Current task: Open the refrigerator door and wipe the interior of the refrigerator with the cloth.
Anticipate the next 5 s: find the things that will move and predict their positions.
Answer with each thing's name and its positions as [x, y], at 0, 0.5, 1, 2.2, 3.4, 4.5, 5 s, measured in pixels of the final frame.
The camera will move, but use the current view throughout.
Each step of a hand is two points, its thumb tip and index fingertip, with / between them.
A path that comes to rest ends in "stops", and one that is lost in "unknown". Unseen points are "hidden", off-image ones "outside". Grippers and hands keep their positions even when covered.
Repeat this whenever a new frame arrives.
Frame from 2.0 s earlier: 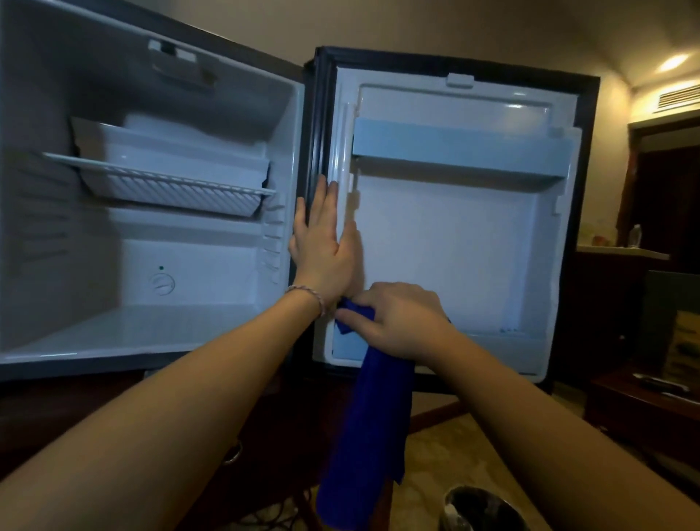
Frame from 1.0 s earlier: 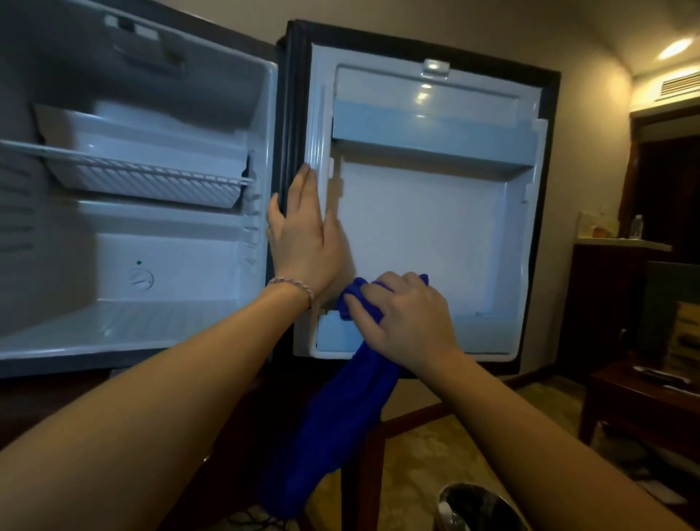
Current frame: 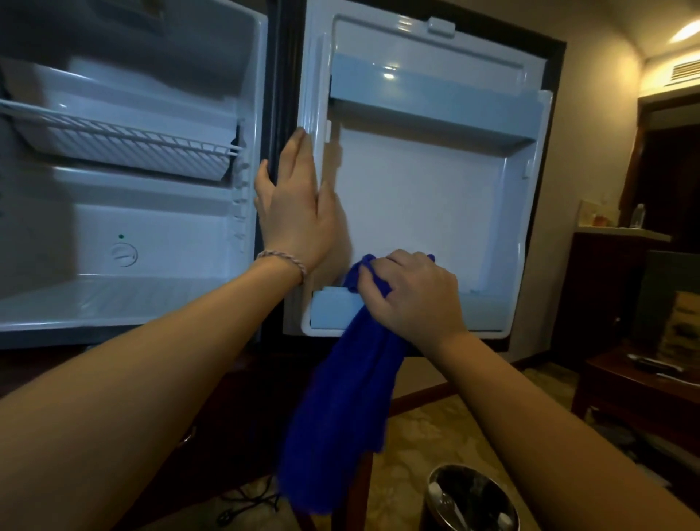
blue cloth: [345, 394] [380, 395] [374, 396] [363, 383] [405, 306] [375, 312] [376, 260]
right hand: [368, 265]/[379, 286] [352, 260]/[358, 275] [370, 264]/[379, 283] [355, 270]/[365, 274] [378, 200]/[393, 179] [348, 274]/[344, 191] [366, 184]/[381, 136]

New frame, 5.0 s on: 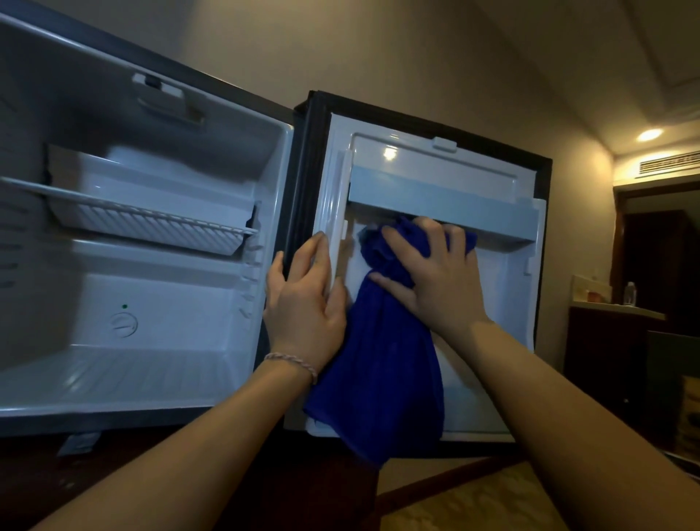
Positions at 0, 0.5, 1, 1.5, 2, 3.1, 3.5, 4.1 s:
blue cloth: [385, 350] [423, 356] [378, 354] [429, 349] [419, 388] [420, 396] [371, 403] [407, 393]
mini refrigerator door: [421, 281] [421, 282] [421, 278] [418, 273] stops
right hand: [377, 275]/[392, 232] [443, 275]/[472, 252] [357, 256]/[382, 226] [443, 269]/[466, 244] [425, 320]/[450, 306] [450, 316]/[475, 300] [374, 315]/[397, 292] [442, 314]/[464, 294]

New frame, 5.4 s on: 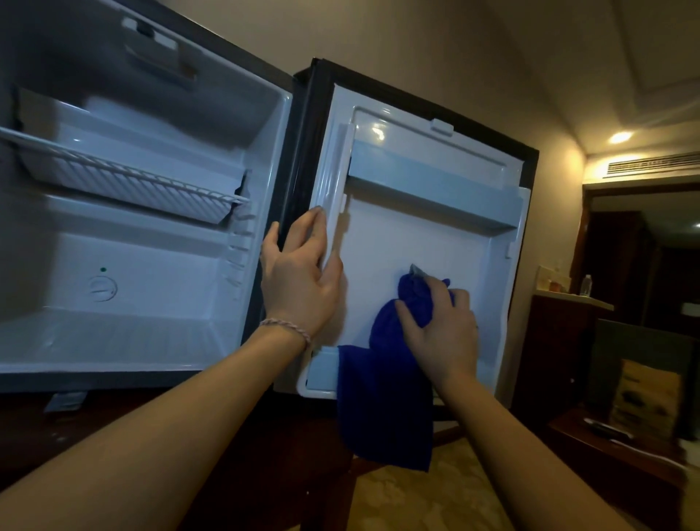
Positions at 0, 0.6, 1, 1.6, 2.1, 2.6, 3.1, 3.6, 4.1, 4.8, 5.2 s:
blue cloth: [390, 378] [368, 358] [382, 329] [401, 105] [376, 158] [379, 159] [493, 210] [367, 171] [499, 216] [356, 166] [450, 204]
mini refrigerator door: [410, 245] [411, 247] [411, 223] [446, 89] [440, 134] [443, 139] [446, 149] [442, 150] [445, 152] stops
left hand: [331, 254]/[319, 210] [332, 249]/[318, 214] [325, 244]/[315, 209] [348, 30]/[345, 40] [385, 76]/[356, 100] [403, 90]/[359, 107] [404, 93]/[361, 107] [403, 93]/[361, 104] stops
right hand: [401, 301]/[426, 275] [390, 263]/[412, 238] [397, 250]/[417, 228] [404, 72]/[412, 65] [354, 114]/[364, 140] [360, 114]/[370, 150] [453, 165]/[455, 186] [364, 126]/[364, 149] [468, 170]/[470, 187] [372, 135]/[380, 147] [451, 157]/[449, 170]

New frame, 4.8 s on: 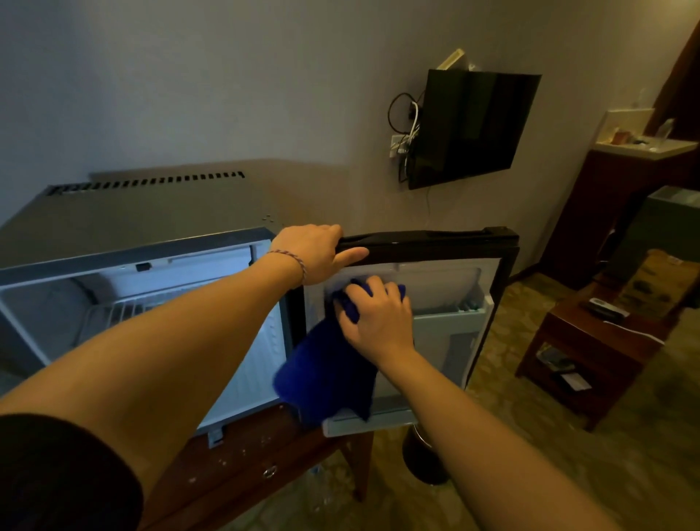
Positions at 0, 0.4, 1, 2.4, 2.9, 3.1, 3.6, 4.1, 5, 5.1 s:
blue cloth: [330, 365] [406, 360] [450, 383] [471, 418] [487, 399] [482, 401] [460, 447] [447, 465] [447, 457] [441, 468]
mini refrigerator door: [399, 331] [404, 329] [426, 361] [462, 375] [463, 378] [462, 379] [463, 380] [461, 382] [456, 375] [457, 376]
left hand: [365, 248]/[332, 246] [366, 251]/[333, 248] [466, 259]/[445, 256] [533, 278]/[492, 267] [536, 282]/[497, 273] [535, 283]/[495, 271] stops
right hand: [341, 311]/[351, 303] [414, 299]/[418, 288] [505, 305]/[510, 303] [515, 381]/[517, 370] [513, 346]/[518, 336] [514, 357]/[517, 348] [490, 415]/[487, 408] [482, 426]/[485, 423] [483, 426]/[483, 423] [479, 439]/[478, 436]

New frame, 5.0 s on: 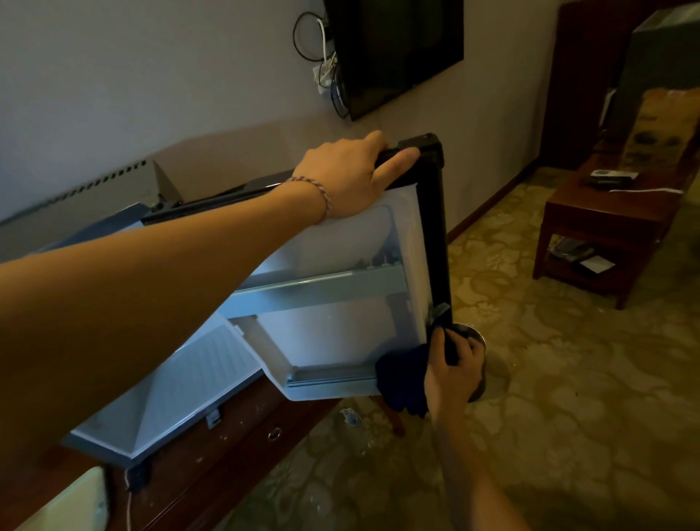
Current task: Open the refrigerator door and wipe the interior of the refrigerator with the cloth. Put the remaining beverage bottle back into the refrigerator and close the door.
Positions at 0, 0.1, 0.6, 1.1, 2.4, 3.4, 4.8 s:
blue cloth: [409, 372] [408, 385] [397, 305] [409, 405] [436, 408] [148, 417] [15, 489]
mini refrigerator door: [326, 285] [326, 285] [325, 287] [328, 286] [322, 332] [300, 287] [300, 287]
left hand: [408, 152]/[375, 158] [408, 152]/[376, 159] [408, 153]/[376, 161] [410, 155]/[377, 162] [365, 229]/[348, 232] outside/[8, 353] outside
right hand: [438, 332]/[441, 330] [439, 346]/[442, 344] [419, 233]/[423, 232] [438, 360]/[442, 358] [437, 303]/[439, 302] outside outside

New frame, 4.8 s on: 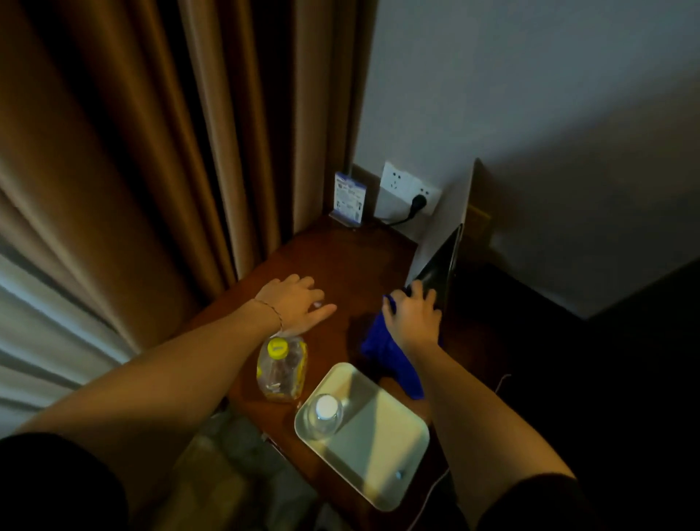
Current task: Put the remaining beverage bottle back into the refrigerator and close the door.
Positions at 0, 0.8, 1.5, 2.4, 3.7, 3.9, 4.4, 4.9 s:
blue cloth: [390, 345] [371, 344] [391, 346] stops
yellow-capped beverage bottle: [281, 370] [281, 370] [270, 391] [299, 470] outside outside outside outside
clear white-capped water bottle: [324, 417] [324, 417] [313, 424] [357, 496] outside outside outside outside
left hand: [333, 307]/[316, 310] [337, 315]/[323, 312] [302, 358]/[299, 346] [340, 420]/[329, 405] outside outside [651, 520]/[626, 491] [655, 516]/[633, 485]
right hand: [387, 299]/[394, 301] [360, 326]/[374, 310] [299, 395]/[327, 389] [367, 467]/[378, 469] outside outside outside outside

